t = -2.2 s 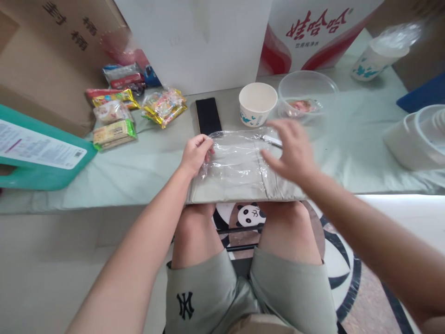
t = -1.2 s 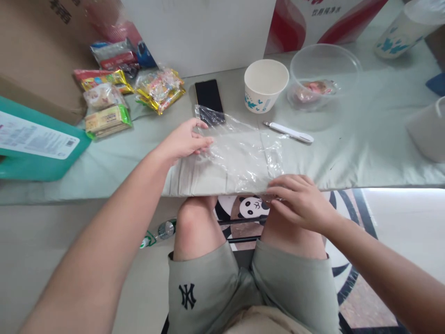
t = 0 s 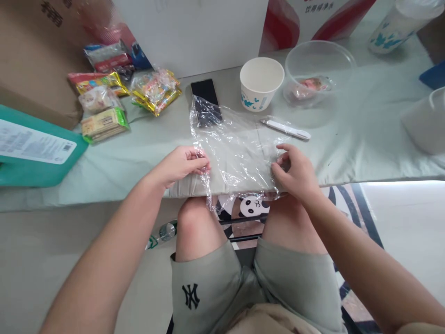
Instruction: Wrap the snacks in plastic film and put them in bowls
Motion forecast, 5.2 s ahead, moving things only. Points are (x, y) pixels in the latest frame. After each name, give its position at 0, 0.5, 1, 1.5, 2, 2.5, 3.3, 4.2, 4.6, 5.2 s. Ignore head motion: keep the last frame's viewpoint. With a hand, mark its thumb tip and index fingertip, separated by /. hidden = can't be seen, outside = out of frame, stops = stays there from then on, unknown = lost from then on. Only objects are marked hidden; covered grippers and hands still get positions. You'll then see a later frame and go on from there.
clear plastic film sheet: (235, 160) (230, 160) (248, 161) (249, 154) (246, 160) (238, 162) (240, 173) (245, 167) (240, 164) (239, 153)
left hand: (211, 164)/(208, 164) (208, 151)/(202, 148) (206, 161)/(204, 161) (203, 157)/(200, 158) (204, 158)/(203, 160) (202, 158)/(198, 157) (179, 154)/(188, 163) (206, 144)/(205, 143) (195, 138)/(189, 135) (226, 173)/(218, 173)
right hand: (276, 164)/(274, 150) (269, 148)/(272, 137) (308, 122)/(304, 130) (316, 126)/(311, 134) (305, 137)/(298, 142) (300, 160)/(294, 159) (302, 179)/(300, 169) (297, 153)/(306, 140) (279, 162)/(273, 145) (259, 190)/(252, 166)

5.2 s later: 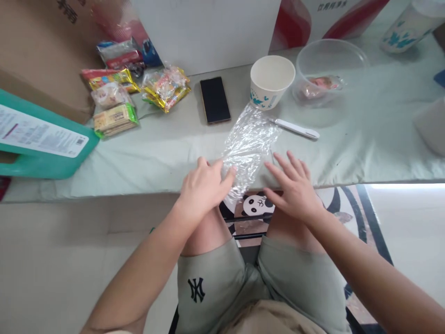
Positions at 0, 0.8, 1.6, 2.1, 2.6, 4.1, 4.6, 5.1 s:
clear plastic film sheet: (247, 150) (251, 159) (257, 177) (258, 169) (251, 164) (246, 171) (261, 164) (256, 155)
left hand: (233, 169)/(225, 169) (244, 164)/(242, 176) (236, 174)/(238, 170) (244, 190)/(246, 169) (237, 177)/(240, 180) (245, 185)/(249, 171) (260, 166)/(257, 166) (253, 159)/(250, 162)
right hand: (265, 187)/(259, 163) (266, 177)/(281, 142) (276, 171)/(280, 151) (265, 186)/(255, 181) (262, 178)/(255, 177) (256, 189)/(249, 181) (260, 179)/(264, 179) (258, 159)/(256, 157)

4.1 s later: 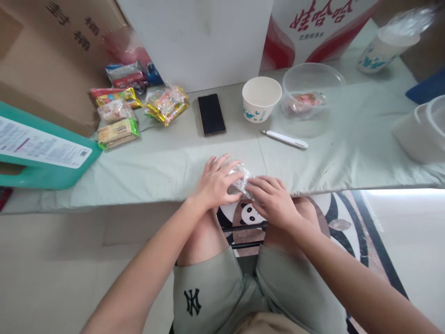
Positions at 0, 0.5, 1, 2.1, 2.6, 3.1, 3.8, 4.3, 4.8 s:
clear plastic film sheet: (241, 180) (254, 173) (250, 165) (247, 146) (265, 135) (262, 100) hidden hidden hidden
bunch of yellow snack bars: (167, 105) (167, 105) (167, 105) (167, 105) (167, 105) (167, 105) (167, 105) (175, 116) (235, 127)
clear plastic film wrapping: (165, 101) (165, 101) (165, 101) (165, 101) (165, 101) (165, 101) (165, 101) (176, 117) (237, 128)
left hand: (241, 193)/(244, 180) (253, 175)/(251, 176) (248, 169)/(245, 171) (240, 149)/(244, 139) (254, 144)/(262, 139) (230, 125)/(232, 125) (201, 119)/(198, 121) (190, 117)/(186, 120) (233, 123)/(225, 108)
right hand: (251, 197)/(244, 190) (253, 188)/(257, 188) (252, 169)/(251, 167) (246, 148)/(254, 136) (254, 140)/(260, 140) (265, 101)/(262, 93) (173, 108)/(163, 95) (178, 114)/(167, 101) (232, 140)/(230, 133)

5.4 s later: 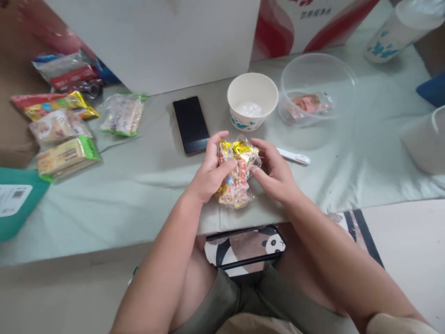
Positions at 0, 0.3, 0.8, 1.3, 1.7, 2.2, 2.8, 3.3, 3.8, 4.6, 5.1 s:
bunch of yellow snack bars: (236, 172) (240, 178) (237, 172) (229, 165) (220, 159) (214, 152) (219, 155) (213, 147) (217, 151) (223, 156) (230, 172)
clear plastic film wrapping: (238, 174) (244, 180) (239, 178) (230, 163) (222, 155) (216, 149) (222, 155) (216, 147) (219, 150) (225, 155) (231, 170)
white utility knife: (291, 155) (291, 155) (291, 155) (291, 155) (291, 155) (270, 149) (246, 161) (246, 164) (248, 169) (273, 145) (275, 147)
left hand: (235, 159)/(227, 134) (246, 170)/(239, 140) (237, 153)/(233, 140) (234, 164)/(231, 144) (227, 162)/(221, 140) (218, 156)/(210, 136) (229, 163)/(223, 140) (223, 152)/(225, 147) unknown
right hand: (250, 168)/(246, 145) (252, 159)/(242, 150) (245, 160)/(235, 149) (232, 170)/(233, 164) (276, 159)/(280, 146) (275, 154)/(264, 162) (245, 168)/(249, 187) (247, 173)/(240, 159) (249, 176)/(246, 169) (270, 151)/(265, 145) (248, 186)/(245, 177)

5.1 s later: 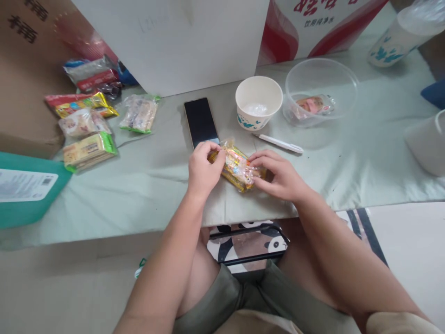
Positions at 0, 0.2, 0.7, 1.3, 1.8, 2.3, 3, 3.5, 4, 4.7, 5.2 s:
bunch of yellow snack bars: (235, 167) (237, 167) (243, 167) (241, 167) (239, 167) (245, 166) (239, 168) (233, 163) (235, 155) (251, 156) (245, 167)
clear plastic film wrapping: (236, 165) (237, 162) (244, 162) (248, 164) (239, 164) (249, 173) (245, 189) (233, 193) (238, 189) (226, 174) (232, 181)
left hand: (221, 152)/(221, 155) (214, 151)/(213, 157) (224, 152)/(219, 143) (211, 148)/(214, 151) (208, 149)/(203, 135) (240, 169)/(237, 167) (227, 185)/(218, 198) (217, 171)/(210, 172) (225, 154)/(226, 159) (224, 141)/(229, 151) (238, 152)/(241, 155)
right hand: (252, 179)/(249, 171) (260, 168)/(258, 168) (262, 164)/(260, 152) (283, 145)/(281, 147) (256, 172)/(256, 164) (261, 186)/(262, 190) (254, 170)/(252, 155) (234, 183)/(233, 154) (235, 175)/(235, 144) (254, 152)/(239, 152) (233, 166)/(238, 150)

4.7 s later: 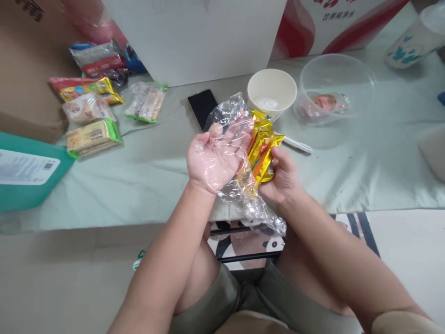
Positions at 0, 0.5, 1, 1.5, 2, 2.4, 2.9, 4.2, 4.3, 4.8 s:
bunch of yellow snack bars: (262, 150) (255, 161) (259, 161) (276, 151) (343, 134) (409, 95) (328, 74) (339, 75) stops
clear plastic film wrapping: (235, 167) (241, 175) (242, 174) (223, 178) (233, 174) (237, 174) (236, 166) (235, 155) (234, 157) (231, 165)
left hand: (235, 132)/(240, 143) (250, 144)/(252, 148) (252, 146)/(252, 153) (200, 128)/(204, 138) (180, 132)/(177, 141) (193, 132)/(190, 146) (191, 131)/(188, 151) (188, 126)/(188, 130) (188, 128)/(188, 131) (189, 156)/(179, 148)
right hand: (266, 146)/(249, 145) (244, 159)/(247, 144) (248, 159)/(242, 153) (284, 141)/(260, 138) (365, 126)/(327, 108) (397, 89)/(400, 84) (315, 77)/(335, 61) (229, 209)/(222, 184) (224, 216)/(219, 188) (253, 189)/(245, 193)

